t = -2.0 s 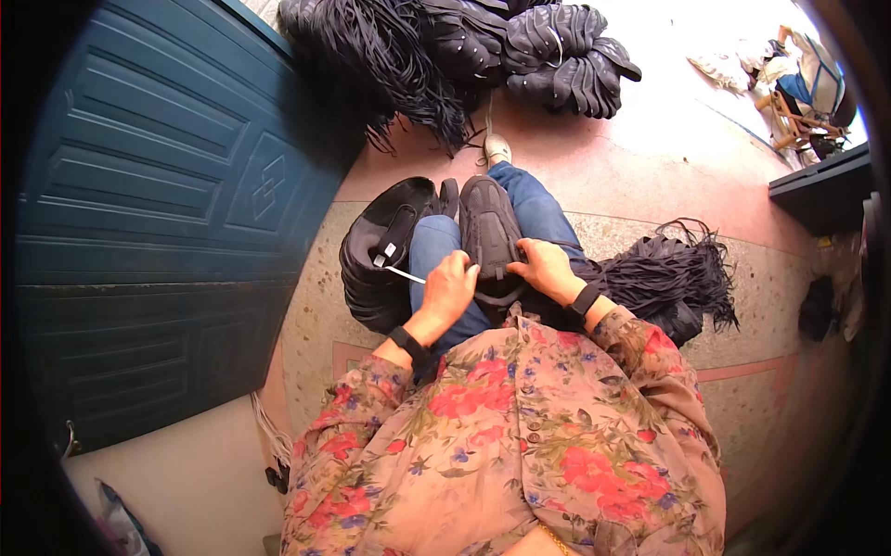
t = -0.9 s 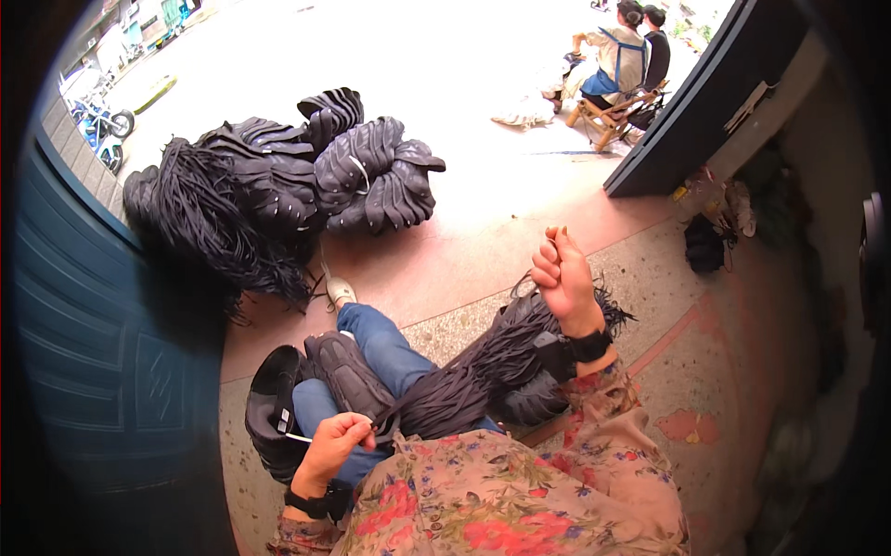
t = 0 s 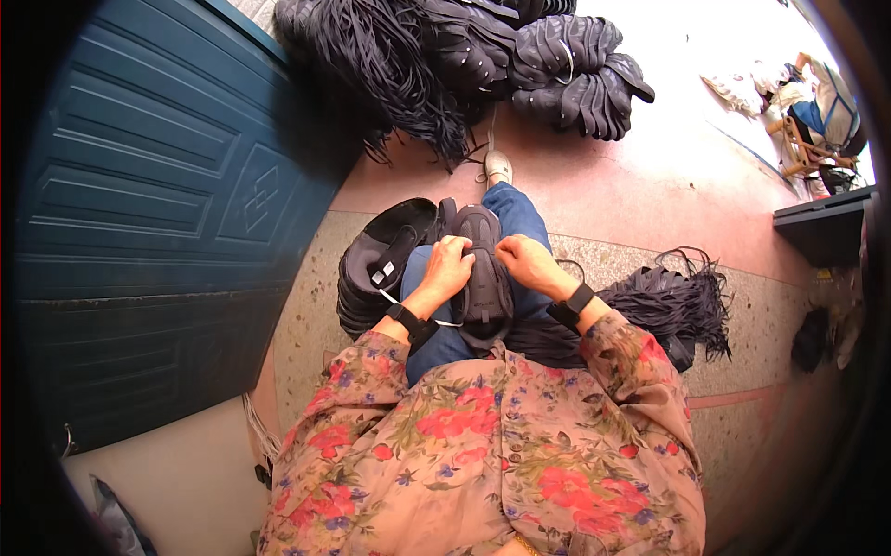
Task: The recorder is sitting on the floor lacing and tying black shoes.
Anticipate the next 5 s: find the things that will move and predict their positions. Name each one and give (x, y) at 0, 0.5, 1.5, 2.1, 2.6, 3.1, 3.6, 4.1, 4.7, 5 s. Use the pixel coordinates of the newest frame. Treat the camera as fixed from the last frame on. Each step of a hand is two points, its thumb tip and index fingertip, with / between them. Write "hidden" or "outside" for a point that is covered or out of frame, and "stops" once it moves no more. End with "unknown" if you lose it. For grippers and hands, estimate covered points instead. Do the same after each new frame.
black shoelace: (493, 250) (477, 248) (478, 249) (549, 260) (541, 260) (551, 261) (469, 262) (460, 298) (474, 258) (481, 253)
left hand: (473, 258)/(468, 244) (471, 256)/(467, 240) (470, 255)/(464, 251) (146, 281)/(151, 284) (450, 303)/(459, 286) (472, 313)/(478, 300) (261, 224)/(258, 225) (115, 298)/(119, 288) (256, 227)/(260, 216) (459, 247)/(459, 253)
right hand: (499, 251)/(499, 250) (485, 249)/(490, 248) (484, 251)/(481, 241) (671, 265)/(663, 258) (626, 253)/(615, 244) (632, 252)/(623, 243) (672, 278)/(668, 269) (831, 306)/(831, 296) (638, 239)/(629, 232) (505, 272)/(501, 269)

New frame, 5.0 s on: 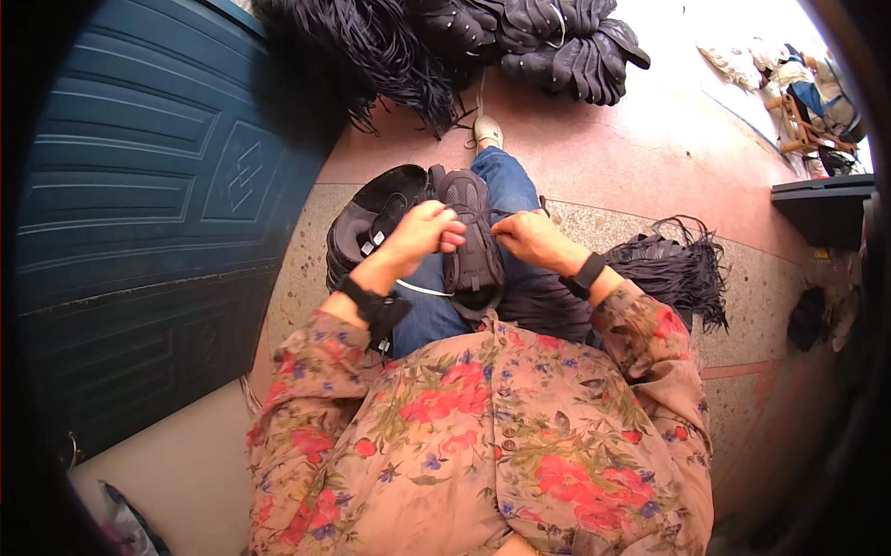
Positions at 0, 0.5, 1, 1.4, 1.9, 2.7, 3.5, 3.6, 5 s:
black shoelace: (475, 218) (473, 217) (463, 223) (472, 224) (479, 223) (469, 217) (487, 227) (498, 229) (449, 202)
left hand: (450, 212)/(450, 219) (476, 206)/(478, 209) (435, 194)/(429, 174) (473, 227)/(465, 225) (474, 231)/(469, 229) (341, 211)/(350, 208) (473, 249)/(471, 237) (489, 254)/(484, 243) (444, 231)/(442, 226)
right hand: (501, 239)/(496, 236) (493, 219)/(490, 216) (482, 221)/(493, 219) (479, 241)/(492, 225) (492, 234)/(489, 227) (842, 381)/(840, 380) (540, 224)/(538, 239) (541, 231)/(536, 245) (468, 209)/(481, 211)

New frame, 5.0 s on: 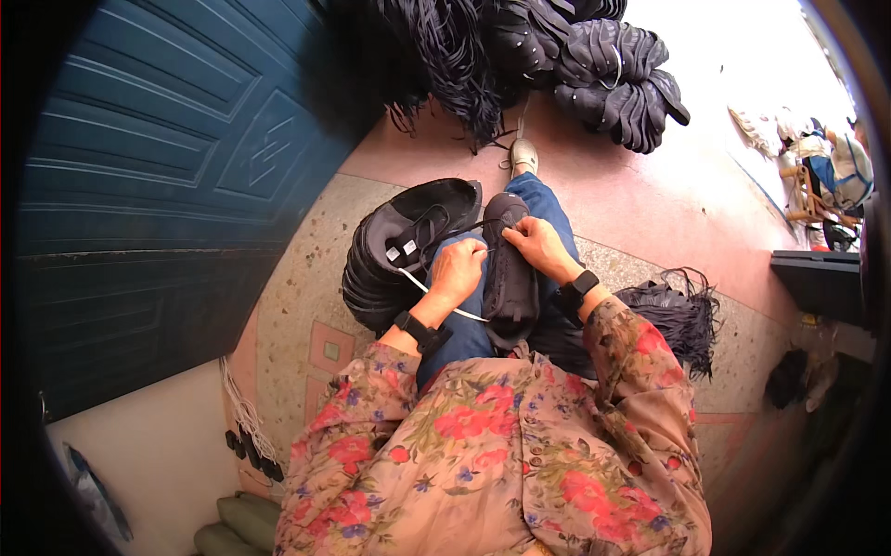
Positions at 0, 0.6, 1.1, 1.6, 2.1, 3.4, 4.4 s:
black shoelace: (490, 222) (511, 228) (567, 266) (561, 260) (560, 258) (499, 243) (538, 264)
left hand: (482, 250)/(480, 244) (496, 239)/(493, 241) (493, 267)/(482, 246) (476, 263)/(482, 241) (478, 262)/(485, 248) (496, 265)/(498, 248) (532, 280)/(531, 280)
right hand: (507, 232)/(518, 235) (514, 230)/(518, 237) (500, 245)/(499, 246) (490, 256)/(494, 258) (487, 258)/(490, 257) (503, 261)/(511, 260) (541, 270)/(524, 263)

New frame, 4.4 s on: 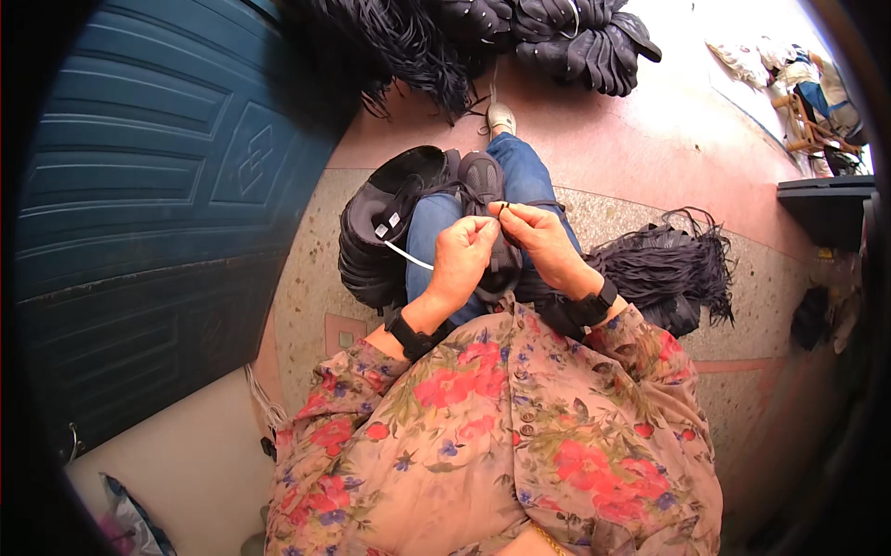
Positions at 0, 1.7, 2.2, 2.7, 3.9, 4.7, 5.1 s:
black shoelace: (501, 208) (574, 157) (589, 178) (588, 186) (484, 215) (519, 230) (524, 230)
left hand: (497, 225)/(499, 226) (495, 187)/(500, 180) (497, 198)/(499, 192) (515, 181)/(519, 175) (454, 202)/(445, 200) (499, 202)/(499, 197) (505, 177)/(496, 180)

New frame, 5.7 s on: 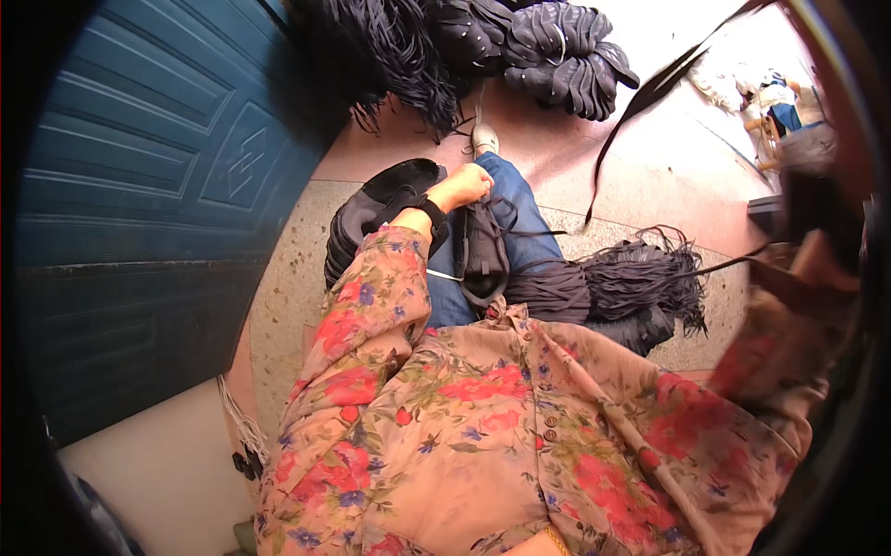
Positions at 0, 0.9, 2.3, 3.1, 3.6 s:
black shoelace: (599, 174) (518, 190) (478, 211) stops
left hand: (488, 188)/(491, 187) (378, 94)/(377, 113) (474, 223)/(463, 214) (457, 223)/(452, 222) (461, 221)/(457, 221)
right hand: (620, 151)/(601, 146) (849, 197)/(844, 182) (494, 221)/(496, 218) (502, 229)/(503, 220) (503, 227)/(500, 219)

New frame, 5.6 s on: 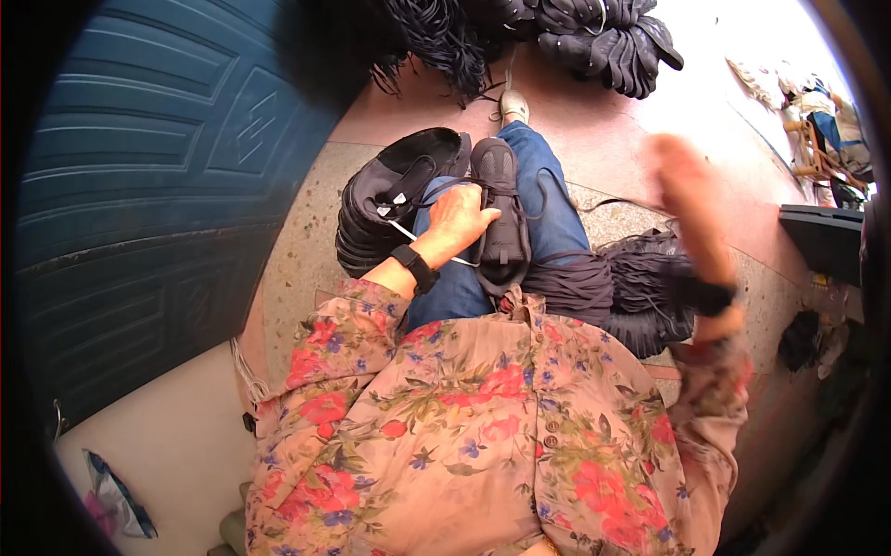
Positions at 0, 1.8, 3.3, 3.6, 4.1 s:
black shoelace: (526, 202) (513, 193) (500, 198) stops
left hand: (493, 212)/(476, 195) (203, 171)/(201, 182) (473, 215)/(469, 211) (480, 208)/(475, 207) (477, 199)/(468, 199)
right hand: (668, 168)/(662, 155) (834, 221)/(827, 216) (516, 221)/(534, 215) (527, 215)/(535, 210) (528, 214)/(533, 210)

